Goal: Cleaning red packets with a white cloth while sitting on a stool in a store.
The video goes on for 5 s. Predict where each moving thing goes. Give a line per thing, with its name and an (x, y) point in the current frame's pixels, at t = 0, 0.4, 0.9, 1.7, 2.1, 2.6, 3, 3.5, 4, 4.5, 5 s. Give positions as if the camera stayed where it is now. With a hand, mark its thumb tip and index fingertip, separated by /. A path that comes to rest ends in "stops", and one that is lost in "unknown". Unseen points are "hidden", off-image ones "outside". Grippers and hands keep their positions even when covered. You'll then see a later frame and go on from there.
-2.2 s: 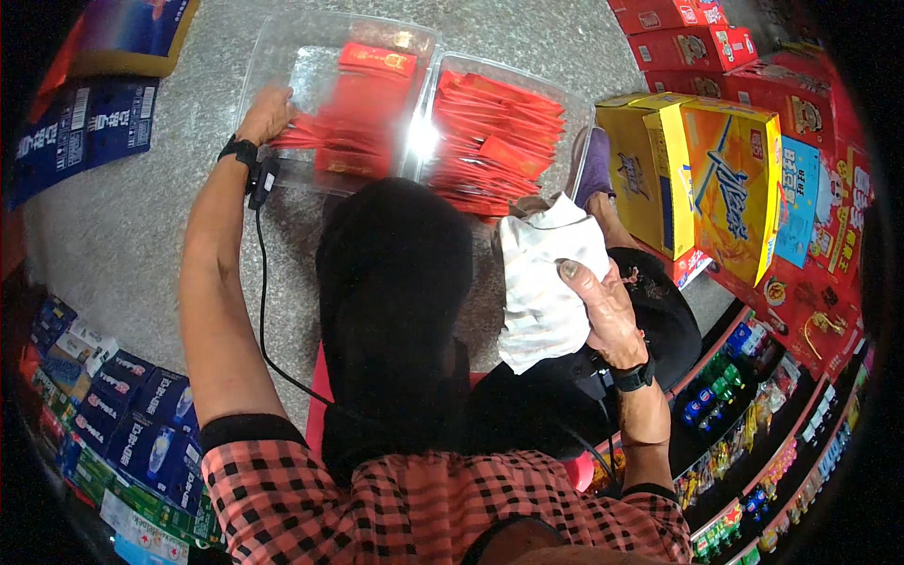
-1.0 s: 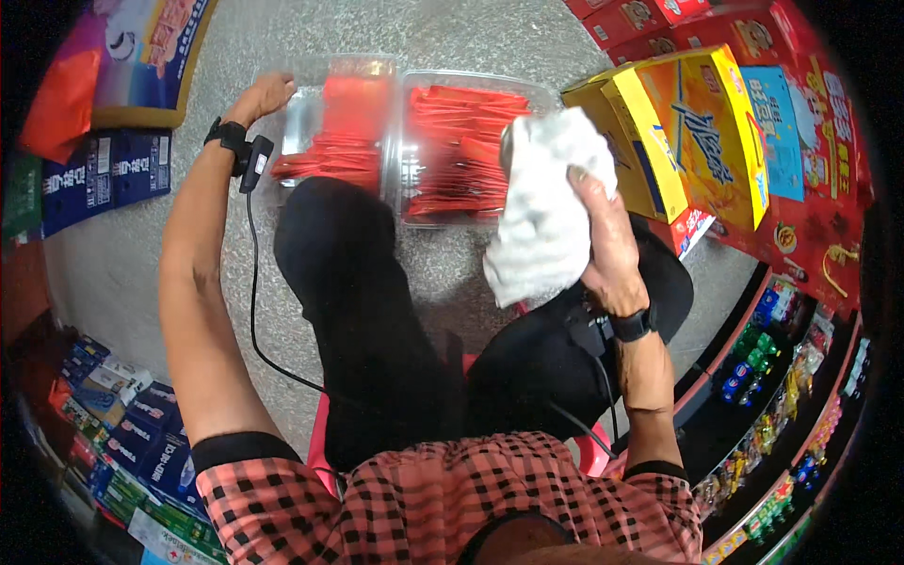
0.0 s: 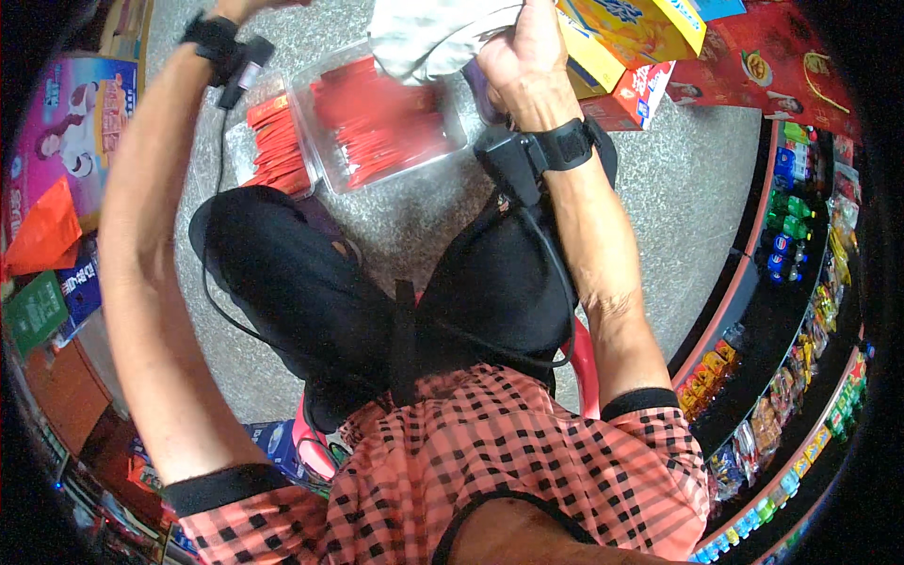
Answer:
white cloth: (435, 34) (425, 45) (436, 51) (440, 44) (416, 50) (391, 46) (384, 114) (364, 108) (394, 66) (389, 71) (363, 105)
red packet with gold print: hidden hidden hidden hidden (338, 38) (306, 32) (282, 28) (328, 32) (330, 30) stops
left hand: outside (393, 94)/(391, 89) (407, 114)/(405, 109) (382, 79)/(386, 64) (329, 45)/(304, 10) (352, 56)/(342, 15) (273, 35)/(273, 16) (322, 41)/(332, 25) (365, 35)/(367, 30) (343, 36)/(370, 41) (309, 33)/(353, 34)
right hand: outside outside outside outside (440, 4)/(427, 5) (388, 47)/(402, 45) (376, 109)/(389, 90) (357, 75)/(356, 83) (409, 29)/(413, 30) (384, 44)/(388, 39) (347, 115)/(359, 99)

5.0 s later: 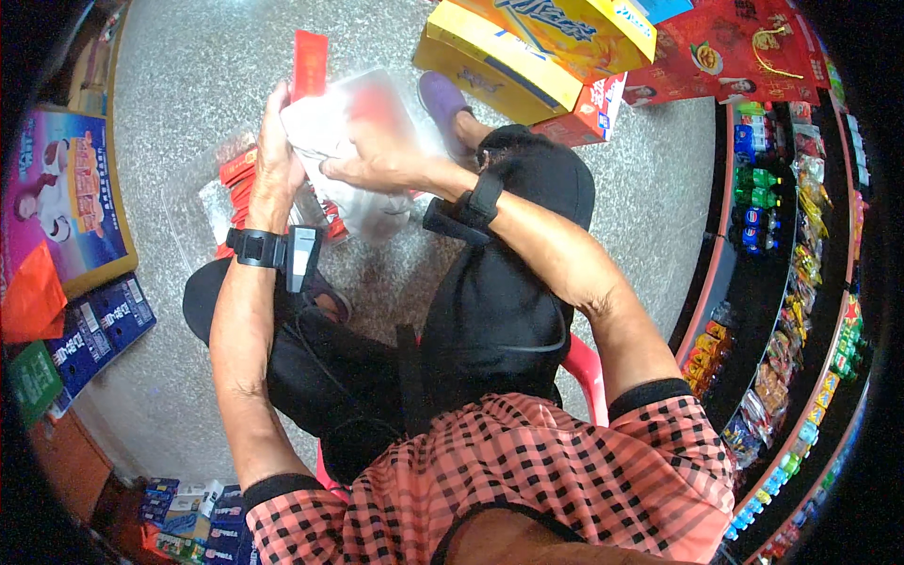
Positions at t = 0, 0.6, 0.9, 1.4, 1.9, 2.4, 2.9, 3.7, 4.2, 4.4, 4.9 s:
white cloth: (343, 153) (377, 124) (373, 183) (431, 192) (437, 163) (412, 155) (374, 135) (368, 108) (363, 81) (322, 98) (365, 93)
red packet with gold print: (309, 73) (260, 78) (265, 81) (261, 85) (258, 88) (254, 91) (297, 65) (282, 60) (307, 69) (286, 70) (277, 71)
red packet with gold print: hidden hidden hidden hidden hidden hidden (326, 104) (316, 77) (335, 110) (317, 96) (328, 80)
left hand: (284, 82)/(327, 81) (246, 58)/(266, 47) (245, 56)/(258, 39) (232, 53)/(251, 40) (232, 51)/(246, 48) (286, 74)/(288, 84) (302, 90)/(317, 91) (291, 82)/(313, 83) (318, 84)/(337, 81) (302, 83)/(323, 79) (311, 89)/(312, 78)
right hand: (329, 165)/(338, 147) (378, 71)/(380, 77) (367, 172)/(373, 163) (406, 183)/(416, 178) (385, 203)/(383, 199) (372, 169)/(379, 169) (360, 73)/(355, 67) (375, 10)/(377, 2) (366, 25)/(368, 30) (313, 86)/(318, 63) (358, 40)/(360, 38)

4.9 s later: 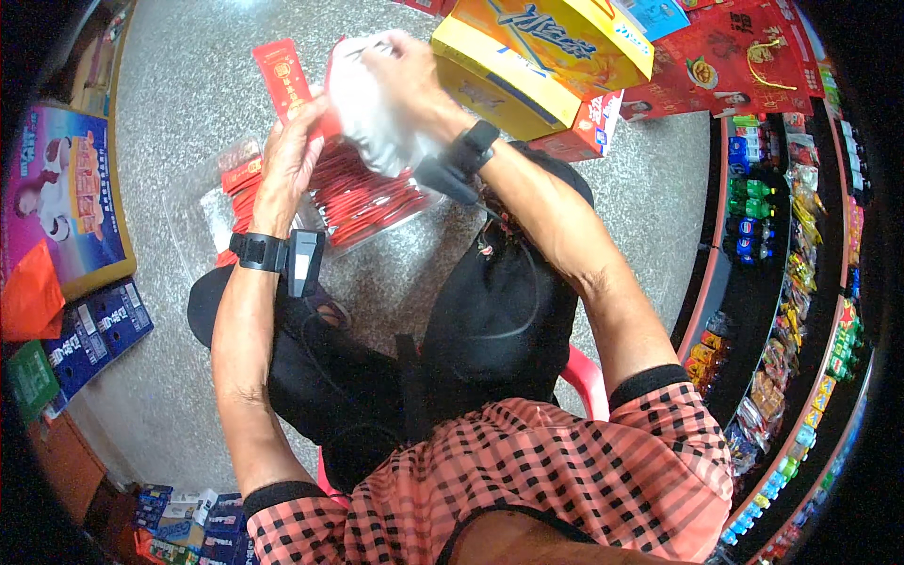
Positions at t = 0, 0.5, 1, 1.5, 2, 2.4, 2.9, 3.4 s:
white cloth: (370, 106) (364, 88) (376, 105) (368, 131) (380, 127) (367, 126) (367, 116) (375, 113)
red packet with gold print: (284, 81) (279, 75) (327, 87) (262, 60) (291, 57) (313, 61) (297, 66) (308, 73)
red packet with gold print: (333, 92) (326, 86) (338, 74) (316, 70) (338, 66) (325, 60) (324, 75) (319, 79)
left hand: (317, 100)/(318, 89) (311, 98)/(312, 89) (335, 105)/(338, 96) (295, 86)/(303, 78) (309, 86)/(316, 79) (328, 84)/(336, 89) (325, 96)/(333, 90) (340, 106)/(348, 97)
right hand: (365, 54)/(367, 51) (359, 57)/(365, 43) (372, 46)/(377, 38) (340, 67)/(341, 70) (354, 61)/(361, 66) (345, 68)/(351, 72) (354, 53)/(355, 63) (360, 36)/(362, 36)

